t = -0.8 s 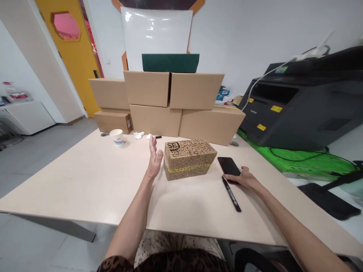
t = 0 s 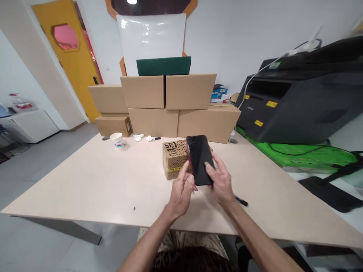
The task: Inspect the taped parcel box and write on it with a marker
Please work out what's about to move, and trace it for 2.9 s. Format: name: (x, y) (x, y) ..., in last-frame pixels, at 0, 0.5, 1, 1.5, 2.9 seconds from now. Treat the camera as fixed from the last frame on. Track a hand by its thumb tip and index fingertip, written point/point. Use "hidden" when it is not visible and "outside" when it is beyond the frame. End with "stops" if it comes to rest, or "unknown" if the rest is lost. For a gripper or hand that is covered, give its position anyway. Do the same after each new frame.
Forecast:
black smartphone with red edge: (200, 159) (181, 159) (179, 156) (179, 156) (232, 162)
left hand: (191, 175)/(187, 159) (183, 173)/(171, 158) (181, 170)/(170, 154) (180, 170)/(169, 155) (184, 181)/(178, 166)
right hand: (206, 163)/(209, 150) (186, 162)/(188, 148) (183, 160)/(185, 146) (182, 160)/(186, 147) (234, 157)/(238, 163)

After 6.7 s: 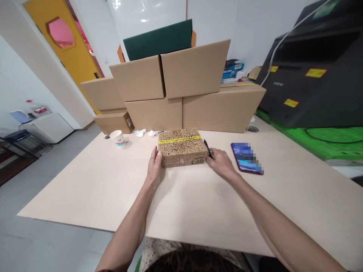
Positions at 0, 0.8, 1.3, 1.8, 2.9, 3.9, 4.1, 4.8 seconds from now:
speckled cardboard parcel with yellow tape: (181, 147) (182, 145) (184, 158) (188, 152) (189, 150) (186, 157) (187, 148) (186, 148)
black marker pen: (208, 150) (216, 148) (223, 146) stops
left hand: (161, 151)/(157, 145) (151, 151)/(149, 142) (157, 149)/(163, 147) (152, 149)/(161, 145) (156, 153)/(159, 147) (162, 153)/(162, 149) (162, 157)/(160, 147) (159, 151)/(165, 149)
right hand: (207, 154)/(207, 150) (216, 151)/(213, 140) (209, 149)/(205, 148) (226, 141)/(214, 140) (228, 141)/(217, 142) (216, 146)/(212, 147) (227, 143)/(218, 142) (220, 145)/(213, 144)

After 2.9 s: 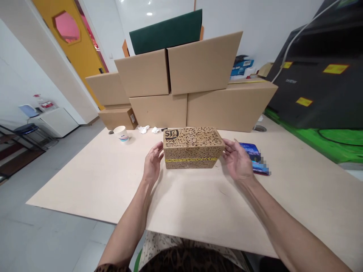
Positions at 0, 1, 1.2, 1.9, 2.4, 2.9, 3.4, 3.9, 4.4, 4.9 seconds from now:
speckled cardboard parcel with yellow tape: (193, 147) (190, 154) (191, 145) (190, 145) (193, 147) (189, 155) (190, 150) (188, 147) (189, 155) (195, 148)
left hand: (159, 149)/(163, 143) (165, 150)/(165, 145) (165, 153)/(163, 143) (162, 147)/(169, 145) (155, 146)/(163, 148) (162, 148)/(166, 144) (152, 147)/(158, 141) (155, 147)/(160, 144) (166, 149)/(169, 147) (167, 152)/(169, 142)
right hand: (235, 139)/(223, 140) (222, 143)/(217, 145) (233, 141)/(224, 140) (226, 143)/(218, 142) (234, 141)/(225, 146) (222, 144)/(215, 147) (240, 140)/(227, 142) (230, 143)/(222, 142) (217, 147)/(216, 147) (236, 139)/(229, 141)

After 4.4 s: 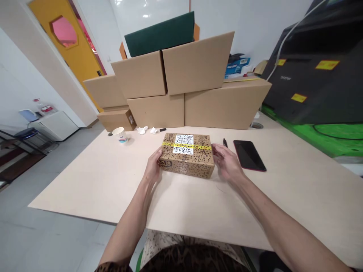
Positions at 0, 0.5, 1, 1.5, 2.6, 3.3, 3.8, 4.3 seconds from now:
speckled cardboard parcel with yellow tape: (187, 154) (192, 147) (201, 144) (199, 145) (195, 145) (190, 150) (186, 148) (193, 142)
left hand: (164, 149)/(167, 147) (164, 151)/(167, 142) (168, 155)/(173, 145) (189, 184)/(183, 154) (177, 173)/(168, 146) (162, 150)/(165, 144) (154, 144)/(166, 142) (163, 150)/(173, 165)
right hand: (213, 146)/(213, 145) (232, 137)/(225, 139) (224, 141)/(223, 135) (234, 137)/(218, 139) (227, 140)/(215, 142) (213, 151)/(210, 143) (220, 138)/(206, 142) unknown

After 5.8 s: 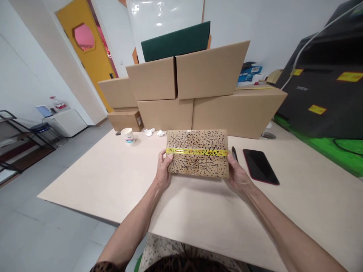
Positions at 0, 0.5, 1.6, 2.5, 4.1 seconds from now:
speckled cardboard parcel with yellow tape: (197, 153) (199, 157) (197, 159) (215, 163) (209, 156)
left hand: (172, 154)/(169, 150) (173, 154)/(170, 146) (170, 152)/(169, 152) (184, 165)/(181, 148) (171, 163)/(175, 155)
right hand: (224, 153)/(216, 148) (221, 156)/(218, 150) (228, 148)/(218, 153) (226, 153)/(222, 156) (240, 149)/(229, 152)

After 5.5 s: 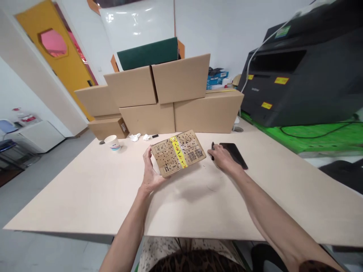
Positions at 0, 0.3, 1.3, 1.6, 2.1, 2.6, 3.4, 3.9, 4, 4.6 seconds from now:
black marker pen: (213, 150) (210, 153) (244, 132) (227, 146) (212, 161) (208, 160) (207, 158) (205, 160) (207, 160) (201, 160)
left hand: (173, 176)/(150, 147) (173, 177)/(152, 147) (173, 178)/(153, 147) (175, 179)/(154, 147) (177, 179)/(155, 148) (177, 179)/(157, 148) stops
right hand: (215, 154)/(209, 156) (213, 153)/(208, 155) (249, 122)/(233, 133) (211, 143)/(218, 143) (184, 158)/(188, 161) (183, 154)/(185, 160) (182, 150)/(186, 157) (181, 155)/(184, 162) (182, 155)/(185, 163) (177, 156)/(181, 164)

